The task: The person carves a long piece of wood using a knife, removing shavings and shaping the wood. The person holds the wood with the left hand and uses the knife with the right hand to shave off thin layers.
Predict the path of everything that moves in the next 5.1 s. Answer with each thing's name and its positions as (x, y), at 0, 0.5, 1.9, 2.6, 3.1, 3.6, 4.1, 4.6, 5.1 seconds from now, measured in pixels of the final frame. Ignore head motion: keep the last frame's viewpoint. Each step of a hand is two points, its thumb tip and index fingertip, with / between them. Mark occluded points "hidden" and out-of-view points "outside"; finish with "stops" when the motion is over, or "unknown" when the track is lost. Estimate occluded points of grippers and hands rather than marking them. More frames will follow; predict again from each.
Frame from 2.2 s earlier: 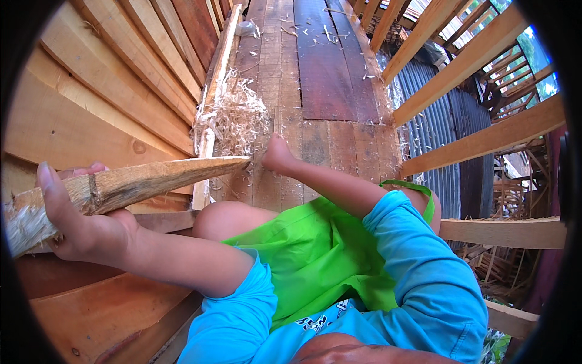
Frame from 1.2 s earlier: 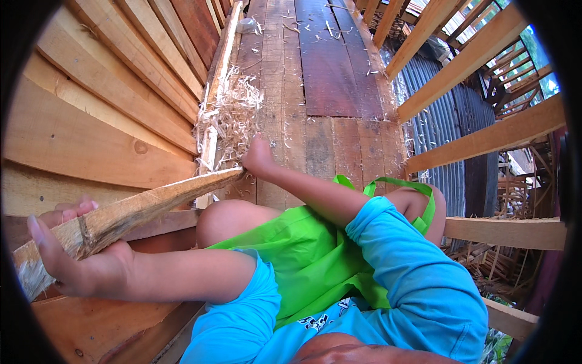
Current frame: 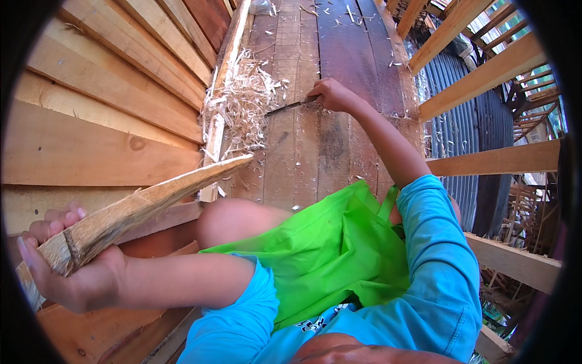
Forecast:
long tapered piece of wood: (111, 224) (110, 226) (110, 239) (110, 236) (110, 236) (111, 242) stops
knife: (293, 106) (280, 146) (283, 138) (284, 126) (289, 137) (256, 149) (262, 125) (246, 149) (259, 147)
left hand: (29, 241)/(47, 239) (28, 251)/(45, 247) (34, 268)/(48, 262) (34, 263)/(49, 256) (33, 261)/(49, 252) (35, 268)/(48, 260) (37, 270)/(49, 260) stops
right hand: (322, 99)/(307, 97) (305, 126)/(290, 131) (307, 119)/(289, 124) (311, 112)/(298, 112) (312, 117)/(315, 121) (281, 139)/(270, 136) (287, 121)/(278, 117) (274, 141)/(264, 138) (283, 132)/(271, 131)

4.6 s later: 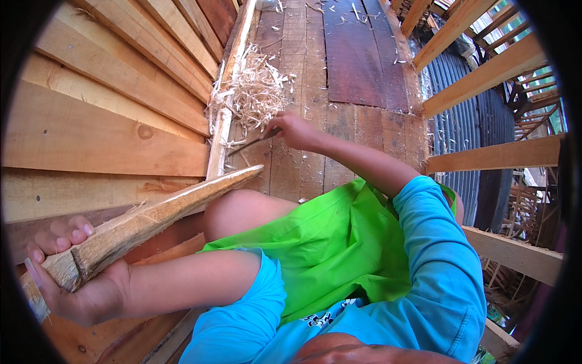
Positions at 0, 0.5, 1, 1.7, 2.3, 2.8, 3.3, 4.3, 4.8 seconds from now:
long tapered piece of wood: (118, 237) (119, 234) (120, 234) (120, 234) (121, 230) (122, 230) (122, 230) (120, 214) (127, 175)
knife: (253, 142) (267, 140) (274, 115) (283, 107) (295, 102) (302, 101) (330, 103) (325, 91) (324, 100)
left hand: (37, 265)/(50, 252) (37, 263)/(51, 250) (37, 264)/(50, 251) (38, 267)/(47, 248) (36, 261)/(45, 243) (36, 265)/(44, 241) (37, 264)/(45, 240) (34, 223)/(55, 211) (57, 139)/(57, 133)
right hand: (281, 134)/(271, 131) (291, 125)/(279, 124) (295, 113)/(287, 108) (305, 105)/(297, 99) (318, 100)/(309, 96) (327, 99)/(317, 95) (341, 100)/(329, 96) (348, 79)/(341, 76) (332, 130)/(336, 114)

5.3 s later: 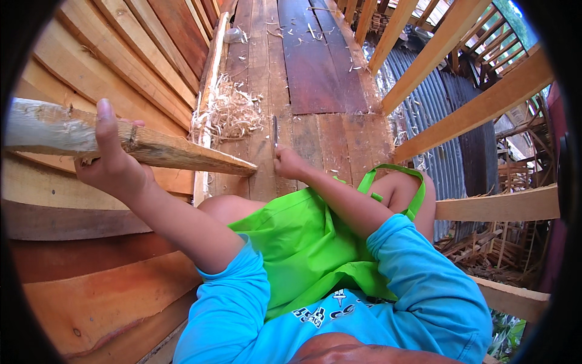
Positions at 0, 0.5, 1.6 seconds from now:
long tapered piece of wood: (141, 146) (145, 145) (196, 103)
knife: (276, 136) (258, 133) (307, 95)
left hand: (103, 104)/(102, 113) (104, 104)/(99, 109) (173, 62)/(162, 70)
right hand: (273, 159)/(274, 155) (261, 153)/(257, 145) (302, 113)/(302, 114)

